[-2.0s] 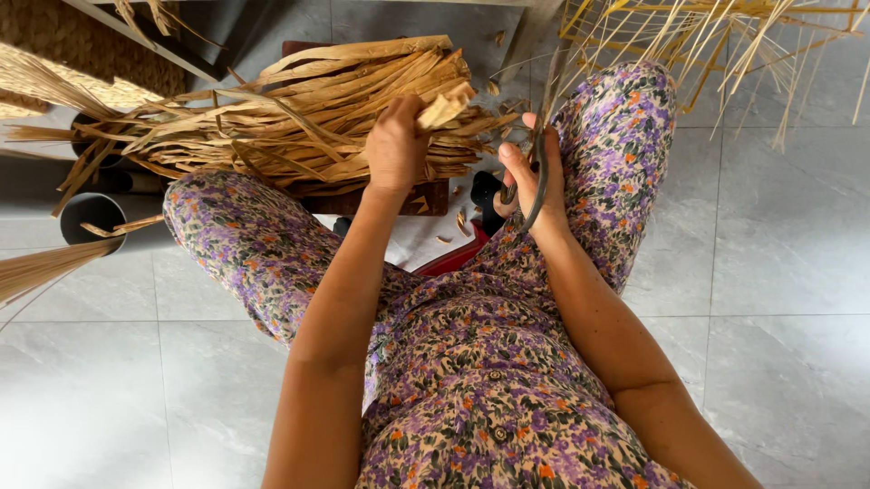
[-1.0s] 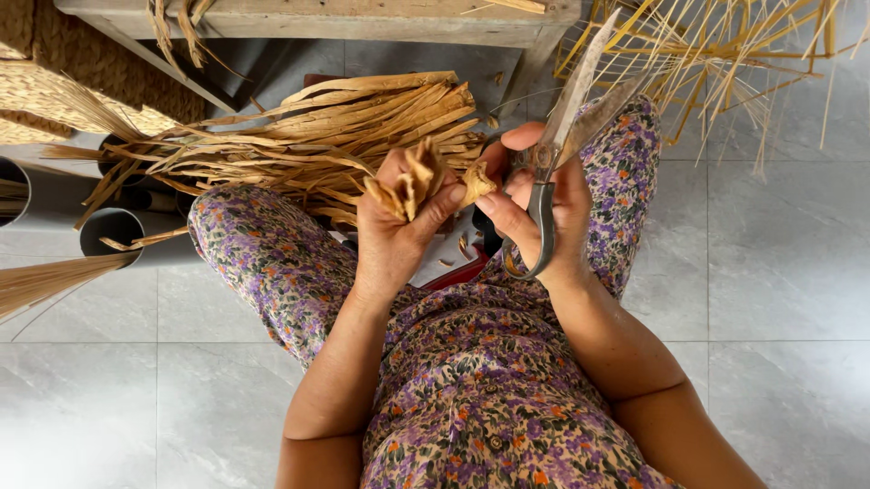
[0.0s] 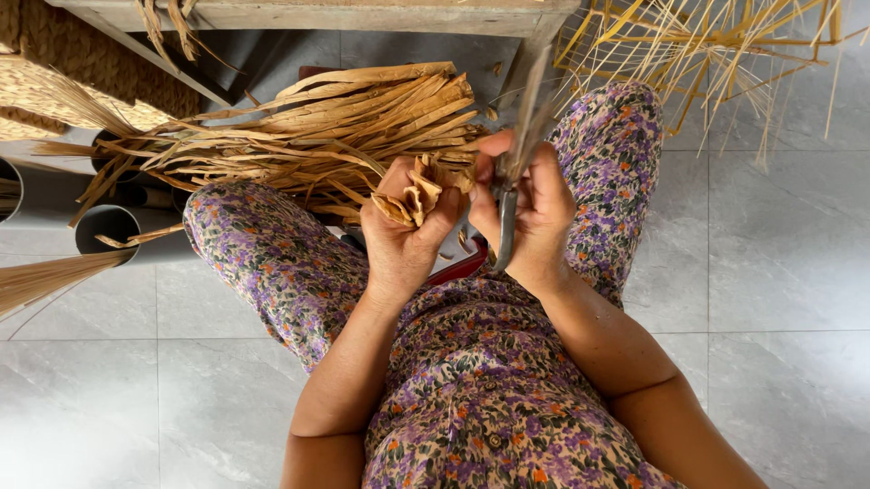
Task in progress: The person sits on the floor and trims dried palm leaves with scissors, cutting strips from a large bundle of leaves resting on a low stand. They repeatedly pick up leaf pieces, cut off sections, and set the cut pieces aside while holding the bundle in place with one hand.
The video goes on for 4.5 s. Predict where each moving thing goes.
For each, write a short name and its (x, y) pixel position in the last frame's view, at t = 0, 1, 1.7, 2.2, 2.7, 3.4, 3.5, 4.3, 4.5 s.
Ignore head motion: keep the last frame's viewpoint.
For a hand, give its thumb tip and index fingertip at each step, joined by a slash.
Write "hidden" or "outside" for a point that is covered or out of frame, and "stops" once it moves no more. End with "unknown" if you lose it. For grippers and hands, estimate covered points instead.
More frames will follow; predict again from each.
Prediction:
large metal scissors: (511, 168) (535, 145) (475, 196) (519, 164) (572, 137) (538, 159) (535, 158) (487, 179) (486, 179)
thick bunch of dried leaves: (415, 194) (412, 183) (413, 173) (412, 180) (411, 152) (411, 128) (406, 119) (418, 161) (414, 160)
left hand: (454, 192)/(446, 187) (455, 190)/(450, 177) (452, 183)/(449, 176) (435, 183)/(430, 173) unknown
right hand: (474, 187)/(492, 150) (482, 193)/(504, 137) (444, 236)/(464, 179) (495, 187)/(493, 172) (561, 147)/(546, 139) (519, 162)/(513, 156) (514, 164)/(512, 155) (450, 221)/(483, 154) (450, 215)/(479, 155)

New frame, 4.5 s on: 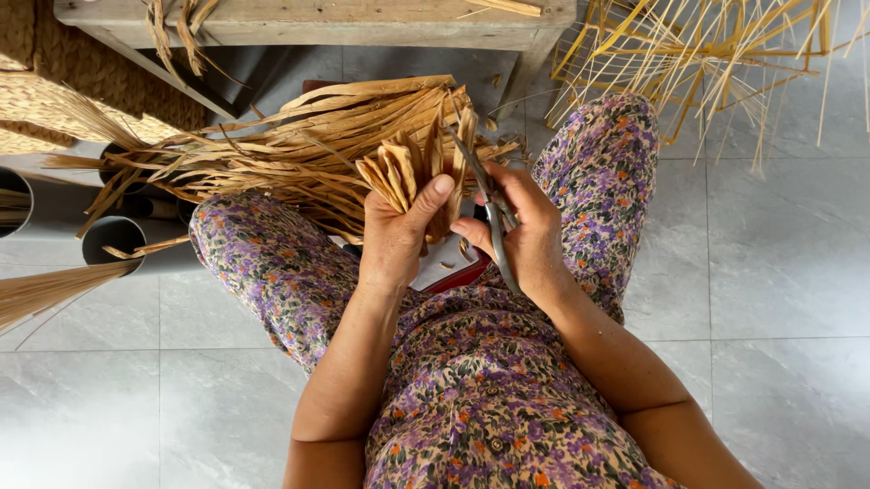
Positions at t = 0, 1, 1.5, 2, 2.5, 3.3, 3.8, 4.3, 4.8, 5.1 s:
large metal scissors: (485, 187) (487, 201) (495, 203) (497, 202) (569, 158) (520, 174) (508, 168) (510, 165) (523, 164) (523, 183)
thick bunch of dried leaves: (415, 170) (425, 183) (435, 189) (436, 187) (198, 169) (403, 140) (403, 128) (181, 42) (308, 91) (400, 160)
left hand: (444, 184)/(446, 168) (465, 190)/(459, 179) (474, 198)/(470, 183) (472, 206)/(472, 194) (212, 148)/(215, 130) (415, 144)/(403, 126) (409, 140)/(407, 129) outside (366, 108)/(345, 72) (451, 171)/(444, 149)
right hand: (450, 223)/(479, 165) (453, 238)/(475, 181) (461, 247)/(482, 193) (467, 235)/(481, 194) (552, 174)/(534, 160) (495, 184)/(502, 167) (487, 180)/(495, 163) (487, 182)/(497, 161) (491, 182)/(510, 149) (479, 220)/(519, 148)

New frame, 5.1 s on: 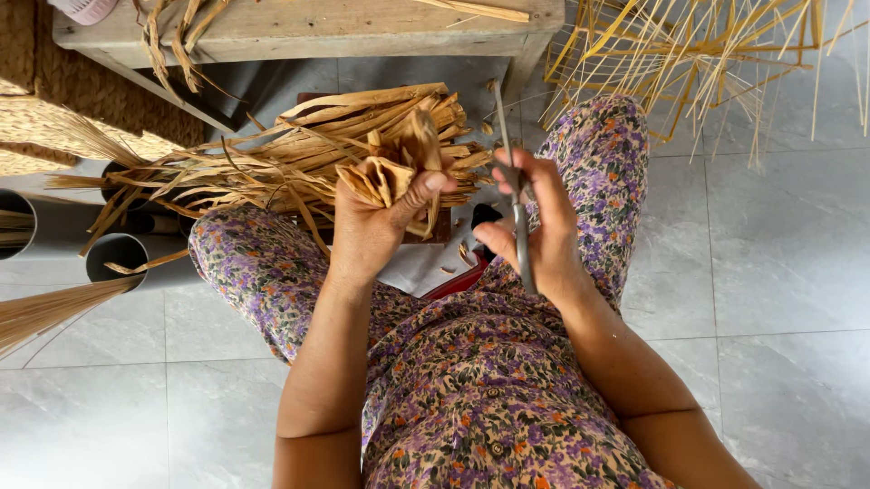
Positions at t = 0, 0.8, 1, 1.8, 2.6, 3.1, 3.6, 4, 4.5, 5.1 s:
large metal scissors: (515, 187) (483, 198) (484, 200) (487, 202) (529, 162) (535, 163) (517, 174) (484, 187) (501, 187) (510, 185)
thick bunch of dried leaves: (391, 170) (388, 179) (397, 185) (414, 187) (323, 134) (348, 189) (349, 119) (401, 139) (435, 163) (429, 167)
left hand: (442, 178)/(435, 157) (441, 187)/(434, 167) (448, 191)/(440, 170) (464, 198)/(456, 175) (339, 150)/(346, 126) (385, 192)/(384, 185) (385, 141)/(375, 120) (441, 163)/(433, 148) (480, 188)/(478, 170) (472, 187)/(466, 166)
right hand: (473, 226)/(509, 154) (441, 243)/(480, 170) (441, 242)/(481, 165) (453, 240)/(478, 177) (509, 176)/(506, 158) (514, 177)/(511, 160) (492, 188)/(495, 167) (449, 220)/(478, 159) (463, 227)/(488, 168) (462, 226)/(488, 166)

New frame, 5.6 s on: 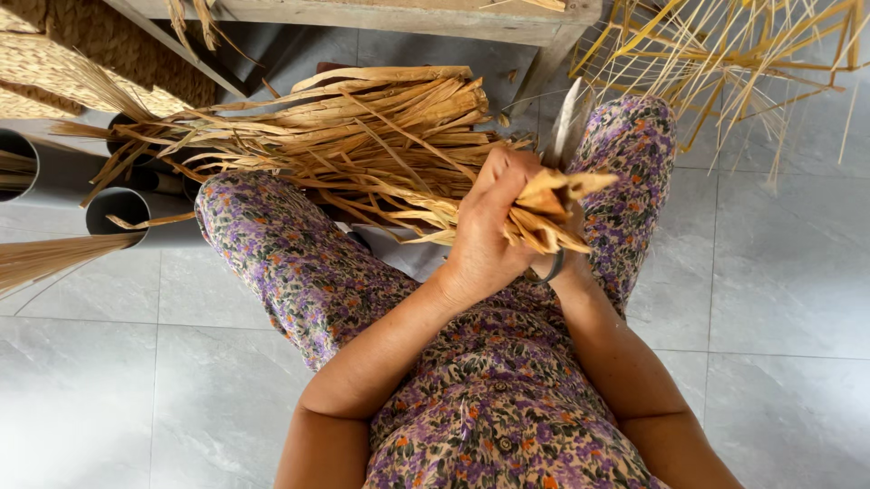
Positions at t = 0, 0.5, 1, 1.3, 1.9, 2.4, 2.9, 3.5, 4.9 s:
large metal scissors: (559, 156) (609, 199) (763, 196) (638, 201) (577, 135) (588, 127) (569, 137) (596, 124) (624, 163)
thick bunch of dried leaves: (523, 211) (592, 168) (669, 169) (628, 157) (512, 104) outside outside hidden hidden
left hand: (568, 219)/(555, 184) (548, 232)/(535, 176) (404, 232)/(393, 162) (496, 200)/(487, 115) (478, 160)/(474, 160) unknown
right hand: (514, 219)/(520, 171) (566, 185)/(586, 138) (766, 153)/(793, 125) (589, 183)/(606, 132) (541, 157)/(554, 120) (565, 131)/(557, 116) (545, 141)/(541, 126) (581, 137)/(566, 110) (553, 190)/(587, 140)

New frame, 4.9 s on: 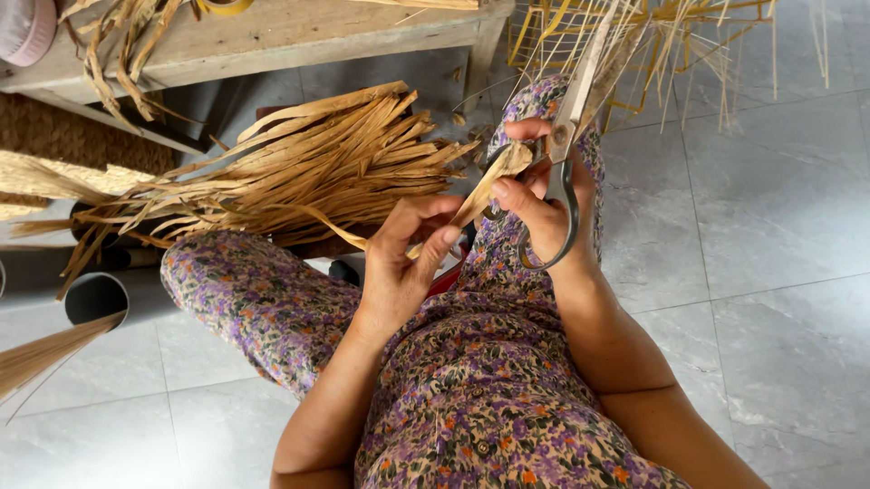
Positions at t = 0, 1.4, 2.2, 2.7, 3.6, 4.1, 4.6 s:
large metal scissors: (559, 144) (530, 204) (542, 203) (545, 173) (445, 208) (463, 196) (559, 131)
thin bunch of dried leaf strips: (469, 206) (460, 221) (450, 227) (462, 206) (413, 194) (425, 172) (23, 184)
left hand: (452, 229)/(450, 206) (460, 231)/(454, 219) (457, 225)/(443, 219) (464, 223)/(460, 208) (414, 195)/(408, 195) (431, 198)/(436, 187) (116, 167)/(93, 135)
right hand: (498, 185)/(519, 130) (479, 221)/(499, 167) (471, 230)/(505, 173) (480, 211)/(508, 154) (422, 264)/(441, 187) (438, 232)/(450, 180) (538, 137)/(527, 123)

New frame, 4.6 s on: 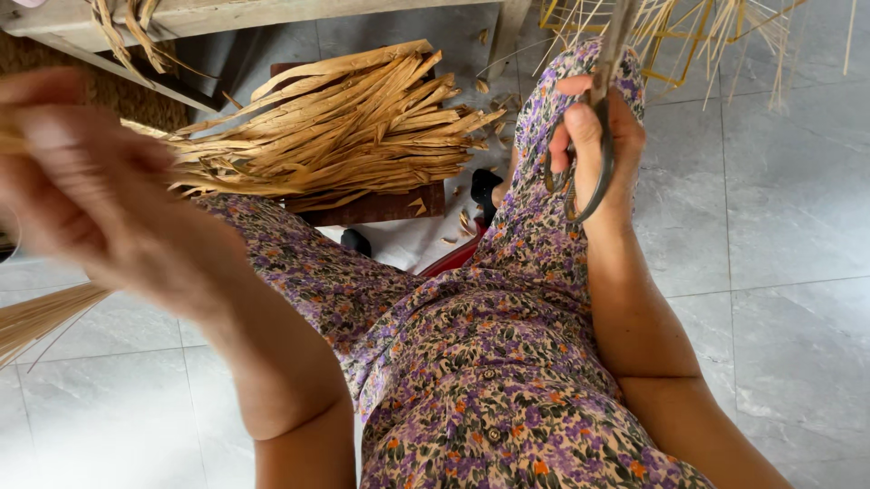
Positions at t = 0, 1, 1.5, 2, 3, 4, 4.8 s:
large metal scissors: (597, 102) (573, 104) (495, 149) (516, 137) (543, 121) (604, 118) (555, 149)
thin bunch of dried leaf strips: (20, 136) (393, 118) (371, 133) (388, 130) (354, 77) (434, 188) (428, 183)
left hand: (119, 121)/(93, 84) (411, 120)/(399, 118) (401, 127)/(399, 117) (397, 132)/(404, 106) (374, 83)/(359, 90) (465, 196)/(467, 179) (473, 199)/(465, 183)
right hand: (573, 108)/(561, 92) (539, 122)/(550, 91) (475, 198)/(480, 137) (492, 163)/(496, 133) (519, 142)/(520, 113) (524, 169)/(559, 108) (492, 187)/(522, 134)

